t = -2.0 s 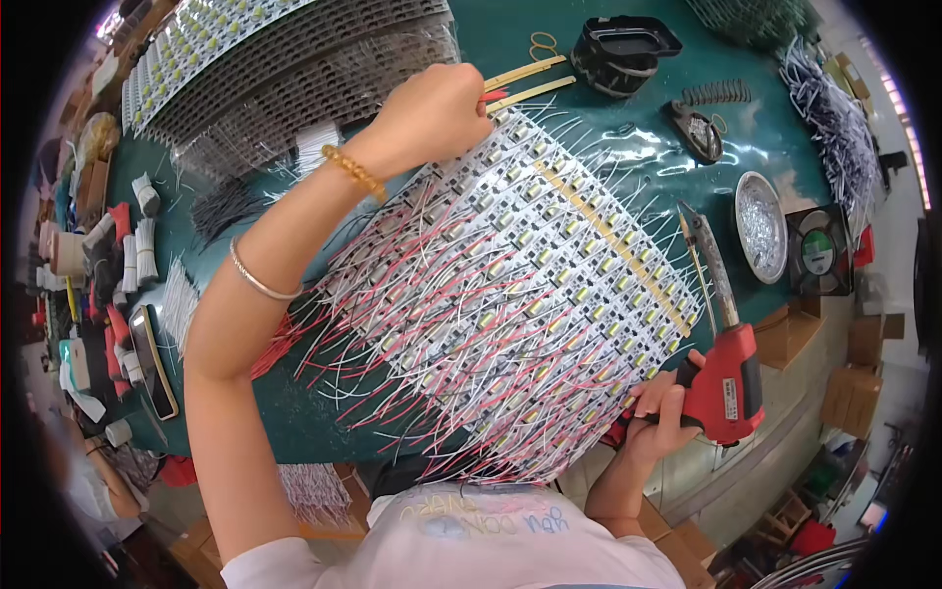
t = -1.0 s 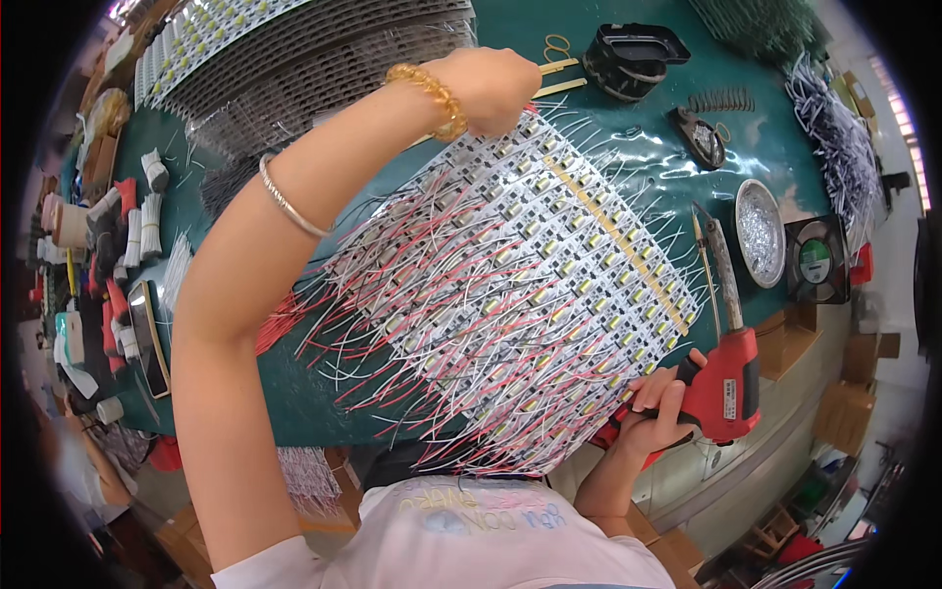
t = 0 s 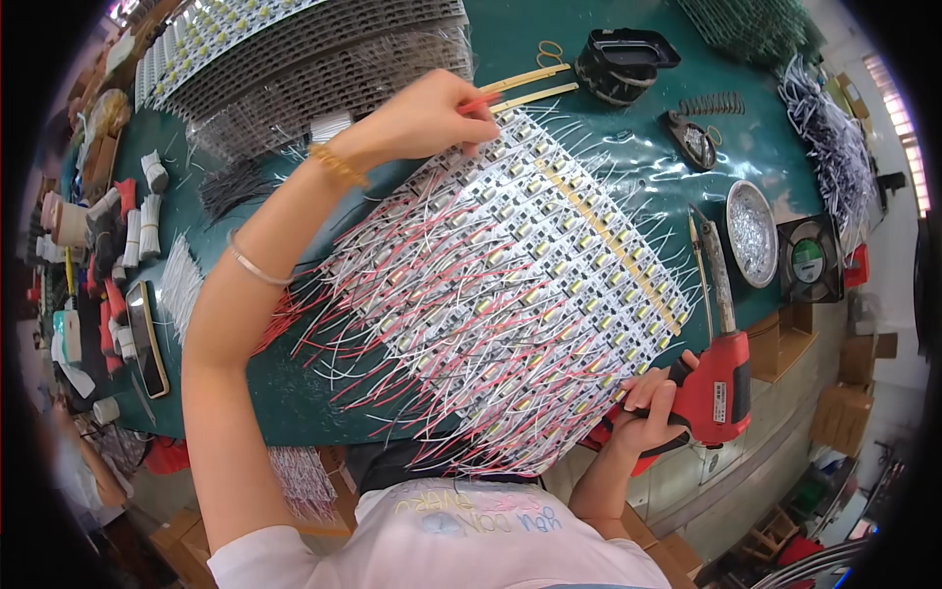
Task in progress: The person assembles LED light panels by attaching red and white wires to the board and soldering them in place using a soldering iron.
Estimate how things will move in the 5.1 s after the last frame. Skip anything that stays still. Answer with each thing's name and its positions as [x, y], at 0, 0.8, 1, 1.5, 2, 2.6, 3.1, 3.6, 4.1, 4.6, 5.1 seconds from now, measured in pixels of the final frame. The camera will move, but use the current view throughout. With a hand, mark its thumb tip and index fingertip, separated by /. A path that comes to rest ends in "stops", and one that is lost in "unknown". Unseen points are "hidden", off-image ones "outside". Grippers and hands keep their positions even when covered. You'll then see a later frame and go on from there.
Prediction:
red soldering gun: [717, 383] [719, 383] [718, 383] [717, 387] [717, 388] [717, 386] [717, 381] [728, 387] [766, 278] [858, 218] [742, 227]
small bundle of red wires: [478, 103] [537, 128] [548, 137] [446, 196] [446, 196] [444, 159] [406, 168] [433, 130] [398, 113] [333, 149] [393, 203]
bamboo strip with green mark: [497, 107] [497, 107] [497, 107] [497, 107] [497, 107] [497, 107] [497, 107] [497, 107] [497, 107] [497, 107] [547, 133]
plain bamboo strip: [489, 88] [489, 88] [489, 88] [489, 88] [489, 88] [489, 88] [489, 88] [489, 88] [466, 71] [470, 43] [470, 94]
left hand: [496, 136]/[480, 140] [517, 142]/[499, 133] [518, 144]/[502, 131] [444, 206]/[454, 190] [455, 199]/[443, 194] [439, 154]/[453, 129] [413, 168]/[409, 166] [414, 128]/[408, 129] [391, 119]/[382, 109] [346, 141]/[346, 122] [391, 174]/[401, 163]
right hand: [668, 379]/[688, 349] [666, 381]/[689, 347] [663, 381]/[689, 347] [670, 382]/[690, 349] [671, 382]/[689, 351] [666, 382]/[690, 346] [665, 382]/[690, 347] [681, 387]/[700, 354] [749, 315]/[792, 285] [845, 253]/[883, 220] [736, 269]/[767, 221]

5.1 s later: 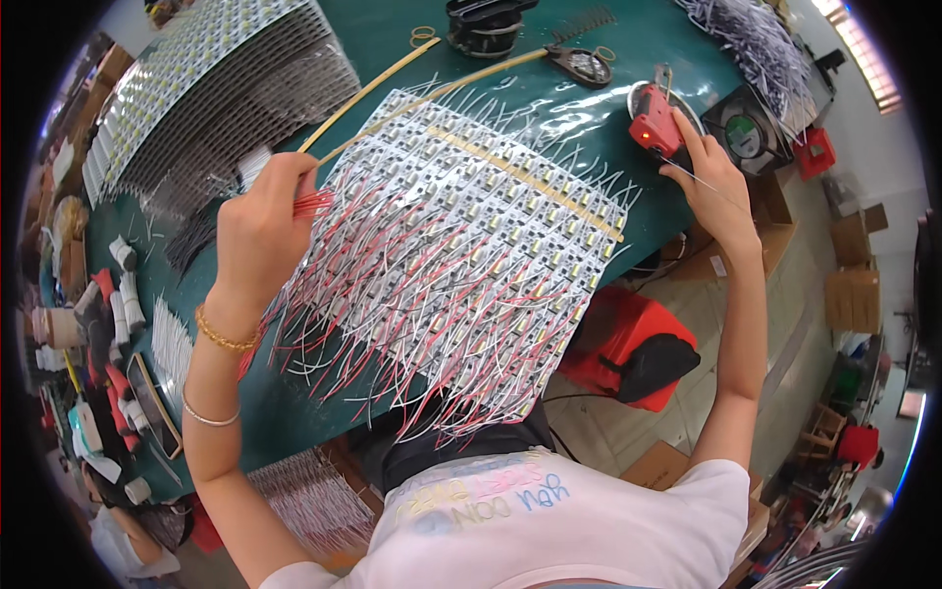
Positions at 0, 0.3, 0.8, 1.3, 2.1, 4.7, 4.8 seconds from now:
small bundle of red wires: [311, 203] [312, 214] [404, 262] [499, 310] [476, 286] [473, 280] [473, 280]
bamboo strip with green mark: [419, 102] [426, 126] [560, 313] [676, 333] [664, 313] [639, 291] [641, 290]
left hand: [304, 180]/[307, 168] [301, 193]/[310, 177] [468, 305]/[474, 283] [488, 275]/[525, 247] [484, 261]/[496, 233] [480, 261]/[489, 238] [480, 260]/[489, 237]
right hand: [667, 168]/[678, 111] [670, 200]/[692, 148] [659, 352]/[599, 327] [724, 361]/[714, 352] [714, 339]/[703, 329] [700, 327]/[687, 315] [706, 327]/[694, 314]

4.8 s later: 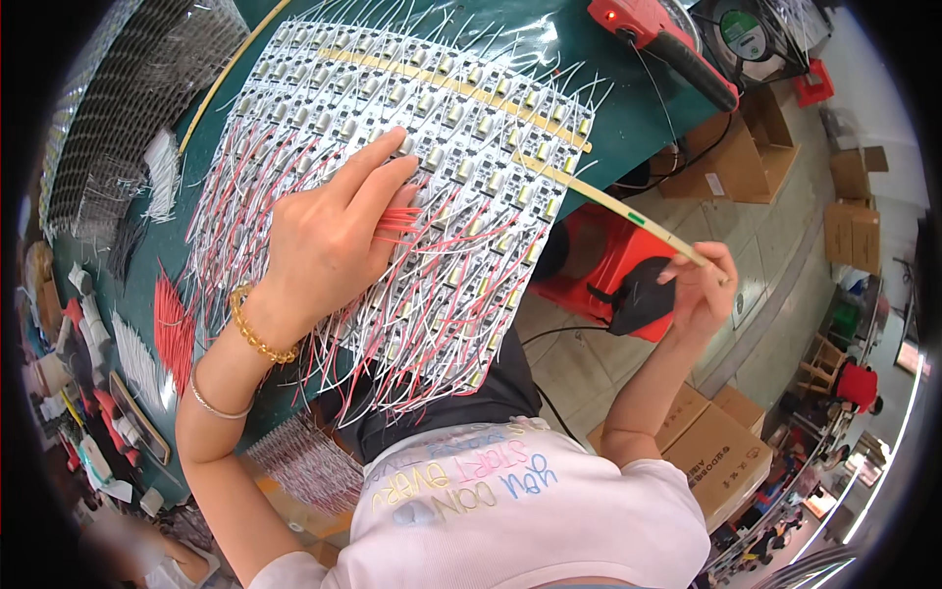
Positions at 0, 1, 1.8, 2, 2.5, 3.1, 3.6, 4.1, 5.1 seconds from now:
small bundle of red wires: [396, 222] [406, 220] [408, 221] [407, 220] [389, 205] [521, 86] [488, 94] [555, 84] [525, 97]
left hand: [405, 196]/[409, 166] [408, 197]/[410, 169] [407, 200]/[409, 169] [409, 197]/[409, 170] [408, 166]/[416, 141] [522, 116]/[476, 108] [502, 124]/[478, 125] [526, 108]/[495, 99] [526, 117]/[499, 113]
right hand: [711, 263]/[696, 247] [661, 232]/[646, 206] [663, 246]/[653, 221] [661, 250]/[648, 222] [659, 242]/[649, 214] [652, 241]/[642, 216] [654, 244]/[648, 219] [657, 248]/[651, 222] [652, 239]/[642, 214]

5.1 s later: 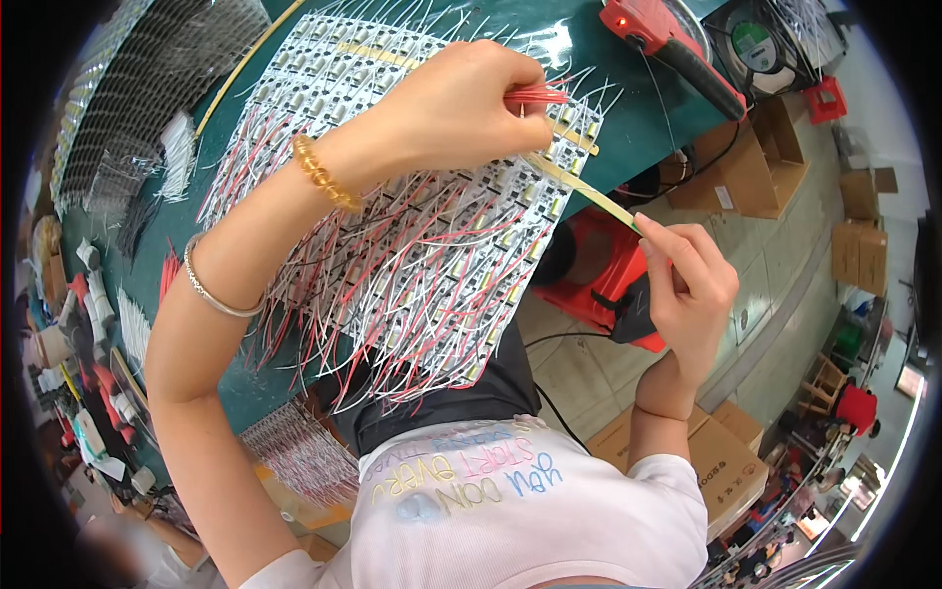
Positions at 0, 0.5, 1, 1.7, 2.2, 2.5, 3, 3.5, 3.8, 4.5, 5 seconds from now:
small bundle of red wires: [534, 97] [381, 67] [384, 105] [433, 118] [428, 91] [421, 86] [442, 87] [437, 80] [445, 63] [455, 59] [425, 48]
bamboo strip with green mark: [627, 218] [610, 203] [594, 196] [592, 191] [567, 178] [560, 172] [565, 175] [563, 172] [560, 170] [562, 170] [555, 167]
left hand: [534, 117]/[508, 112] [416, 67]/[379, 93] [411, 106]/[395, 114] [438, 120]/[452, 104] [432, 98]/[435, 87] [431, 90]/[432, 83] [446, 99]/[447, 83] [431, 100]/[444, 86] [449, 86]/[427, 93] [465, 89]/[430, 93] [461, 64]/[435, 85]
right hand: [655, 243]/[645, 218] [637, 228]/[624, 204] [625, 219]/[611, 196] [631, 222]/[609, 193] [609, 206]/[589, 182] [599, 200]/[584, 175] [614, 205]/[590, 178] [608, 200]/[587, 173] [604, 199]/[585, 175] [599, 194]/[587, 175] [581, 187]/[581, 174]

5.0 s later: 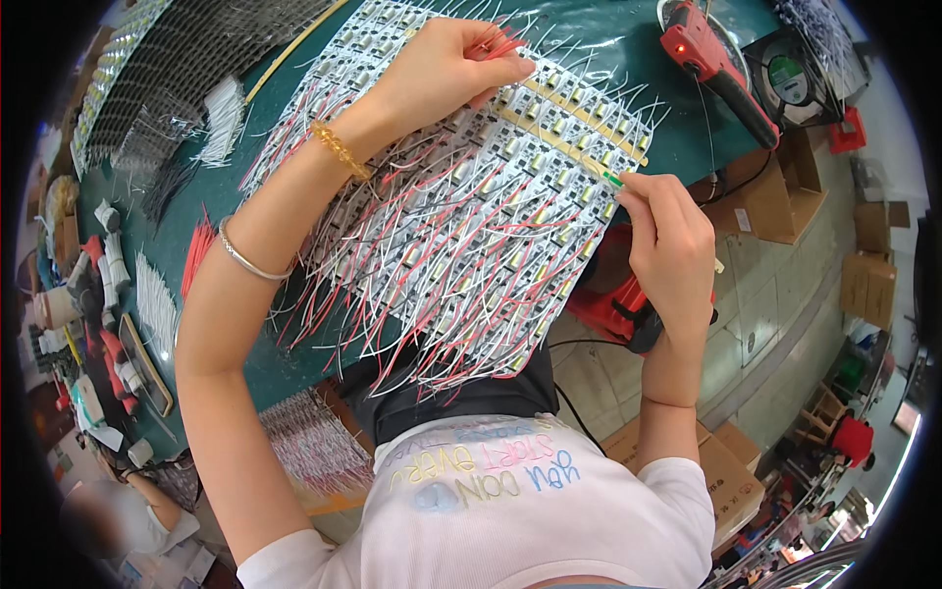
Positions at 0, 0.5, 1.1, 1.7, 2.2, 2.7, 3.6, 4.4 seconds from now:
small bundle of red wires: [496, 49] [458, 59] [438, 55] [452, 103] [405, 75] [408, 68] [447, 60] [496, 42]
bamboo strip with green mark: [606, 175] [607, 177] [598, 169] [584, 160] [568, 152] stops
left hand: [530, 69]/[501, 85] [470, 71]/[453, 67] [451, 78]/[463, 76] [455, 122]/[476, 87] [417, 84]/[419, 71] [422, 76]/[415, 71] [450, 89]/[419, 86] [473, 66]/[447, 64]
right hand: [628, 196]/[630, 185] [650, 214]/[648, 195] [651, 208]/[645, 187] [631, 195]/[626, 175] [656, 212]/[658, 189] [658, 219]/[657, 201] stops

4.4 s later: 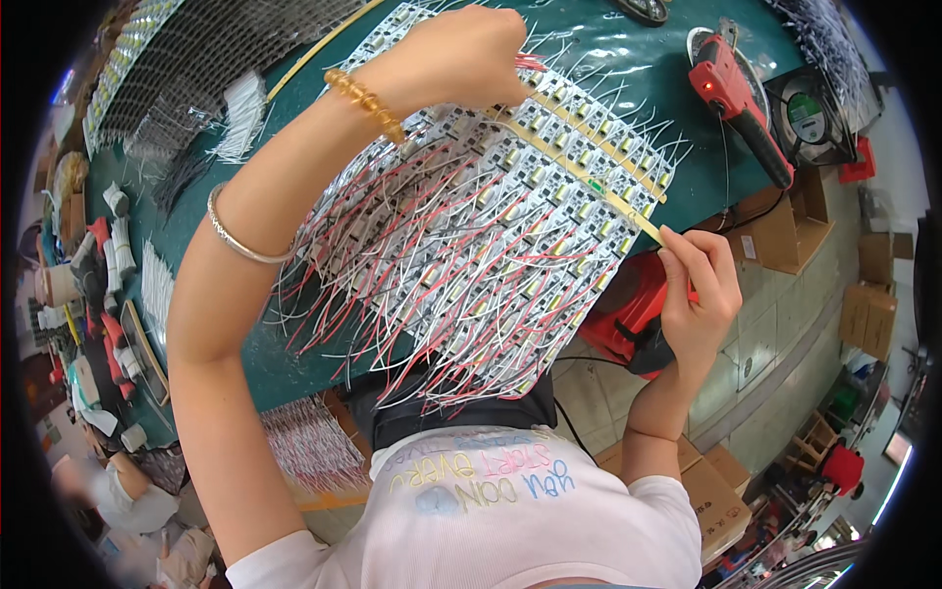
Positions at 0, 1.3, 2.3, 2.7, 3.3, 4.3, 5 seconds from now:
small bundle of red wires: [528, 62] [456, 21] [433, 61] [420, 55] [464, 38] [409, 18] [438, 31]
bamboo strip with green mark: [590, 183] [576, 169] [569, 163] [558, 155] [543, 145] [535, 137] [537, 138]
left hand: [503, 84]/[477, 79] [491, 43]/[487, 50] [445, 74]/[444, 61] [438, 69]/[433, 67] [445, 59]/[423, 52] [426, 35]/[423, 34] [432, 58]/[408, 54]
right hand: [668, 249]/[670, 231] [658, 234]/[658, 215] [660, 237]/[659, 219] [650, 229]/[649, 211] [639, 221]/[639, 203] [639, 219]/[636, 199] [647, 228]/[642, 206]

